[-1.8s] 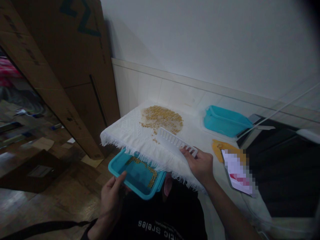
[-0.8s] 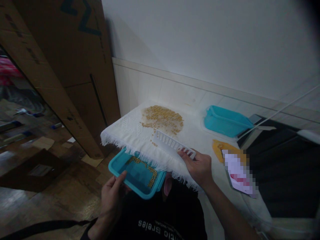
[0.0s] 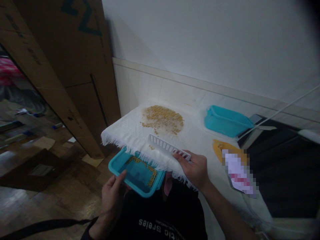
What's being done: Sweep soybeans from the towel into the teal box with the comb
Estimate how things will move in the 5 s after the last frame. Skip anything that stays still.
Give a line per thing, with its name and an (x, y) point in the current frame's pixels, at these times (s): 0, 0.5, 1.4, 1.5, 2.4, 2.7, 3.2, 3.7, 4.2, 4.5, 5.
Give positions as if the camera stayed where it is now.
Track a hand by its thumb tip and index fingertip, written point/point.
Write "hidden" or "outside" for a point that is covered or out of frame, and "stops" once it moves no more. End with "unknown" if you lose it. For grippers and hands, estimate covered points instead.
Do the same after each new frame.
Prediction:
white plastic comb: (167, 149) (171, 143) (169, 138) (168, 136) (163, 136) (158, 143) (156, 152) (170, 133) (169, 134) (170, 137) (168, 138)
right hand: (175, 153)/(173, 155) (177, 149)/(176, 151) (175, 142)/(176, 146) (174, 142)/(174, 144) (168, 142)/(169, 147) (166, 148)/(164, 149) (166, 154)/(165, 157) (175, 136)/(176, 142) (175, 139)/(176, 144) (175, 142)/(176, 147) (174, 143)/(175, 149)

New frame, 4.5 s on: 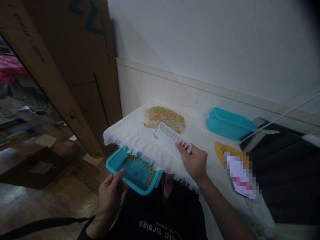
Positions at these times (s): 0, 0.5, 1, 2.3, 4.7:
white plastic comb: (173, 139) (171, 140) (171, 139) (173, 128) (162, 141)
right hand: (178, 144)/(179, 149) (177, 144)/(177, 151) (177, 143)/(177, 147) (180, 128)/(180, 133) (170, 144)/(170, 151)

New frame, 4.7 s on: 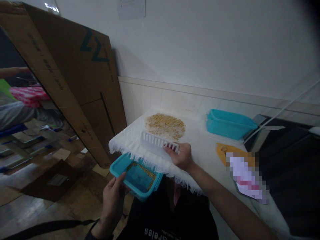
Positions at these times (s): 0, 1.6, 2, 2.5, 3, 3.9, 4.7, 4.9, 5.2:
white plastic comb: (158, 145) (164, 135) (162, 137) (157, 142) (152, 150) (187, 132) (183, 132) stops
teal box with soybeans: (136, 177) (136, 177) (136, 177) (135, 176) (135, 176) (145, 181) stops
left hand: (126, 172)/(124, 181) (126, 173)/(124, 180) (126, 172)/(124, 180) (126, 172)/(124, 180) (126, 172)/(124, 180) (135, 176)/(134, 186) stops
right hand: (165, 147)/(167, 154) (170, 139)/(171, 142) (167, 140)/(168, 144) (162, 146)/(161, 145) (159, 152)/(158, 152) (193, 133)/(198, 141) (190, 132)/(192, 138) stops

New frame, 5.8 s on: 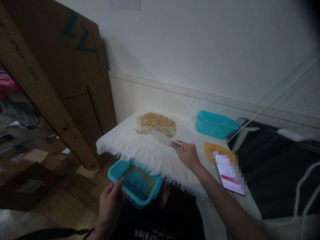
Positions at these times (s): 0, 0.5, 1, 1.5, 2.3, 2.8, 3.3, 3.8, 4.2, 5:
white plastic comb: (166, 140) (170, 136) (173, 134) (175, 134) (168, 139) (169, 135) (165, 135) (166, 137) (170, 140) (170, 145)
right hand: (173, 144)/(170, 143) (176, 138)/(177, 142) (178, 136)/(181, 142) (180, 136)/(181, 138) (174, 143)/(173, 144) (175, 139)/(176, 143) (171, 135)/(173, 140) (172, 138)/(175, 143) (176, 142)/(178, 146) (177, 147)/(177, 149)

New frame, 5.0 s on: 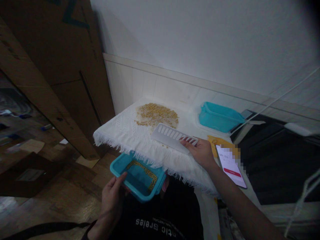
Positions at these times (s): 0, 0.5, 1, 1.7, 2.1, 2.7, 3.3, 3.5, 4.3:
white plastic comb: (174, 138) (173, 143) (166, 144) (164, 137) (164, 135) (161, 136) (150, 158) (174, 142) (156, 132)
teal box with soybeans: (138, 176) (139, 179) (139, 183) (136, 179) (131, 176) (130, 176) (129, 176) (129, 175) (132, 177)
right hand: (181, 140)/(181, 143) (180, 145)/(179, 147) (172, 150)/(170, 150) (169, 144)/(168, 146) (169, 141)/(168, 142) (166, 141)/(165, 144) (159, 161)/(154, 163) (182, 150)/(181, 150) (162, 140)/(160, 140)

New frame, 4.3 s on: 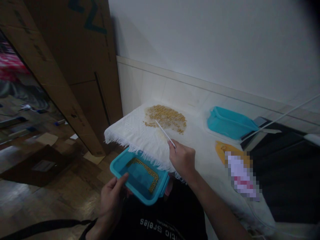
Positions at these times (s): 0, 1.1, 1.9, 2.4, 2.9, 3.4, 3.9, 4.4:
white plastic comb: (166, 133) (157, 128) (155, 118) (165, 119) (174, 138) (158, 133) (148, 124) (154, 112)
teal box with soybeans: (139, 175) (139, 175) (139, 176) (138, 177) (143, 180) stops
left hand: (128, 173)/(127, 183) (127, 173)/(127, 182) (127, 173)/(128, 184) (126, 172)/(125, 186) (131, 174)/(130, 187) (132, 175)/(132, 186) (130, 175)/(131, 188) (130, 175)/(130, 188)
right hand: (171, 142)/(169, 141) (161, 132)/(162, 138) (159, 116)/(161, 119) (169, 116)/(171, 118) (184, 135)/(180, 136) (163, 128)/(162, 127) (152, 120)/(152, 120) (158, 109)/(160, 112)

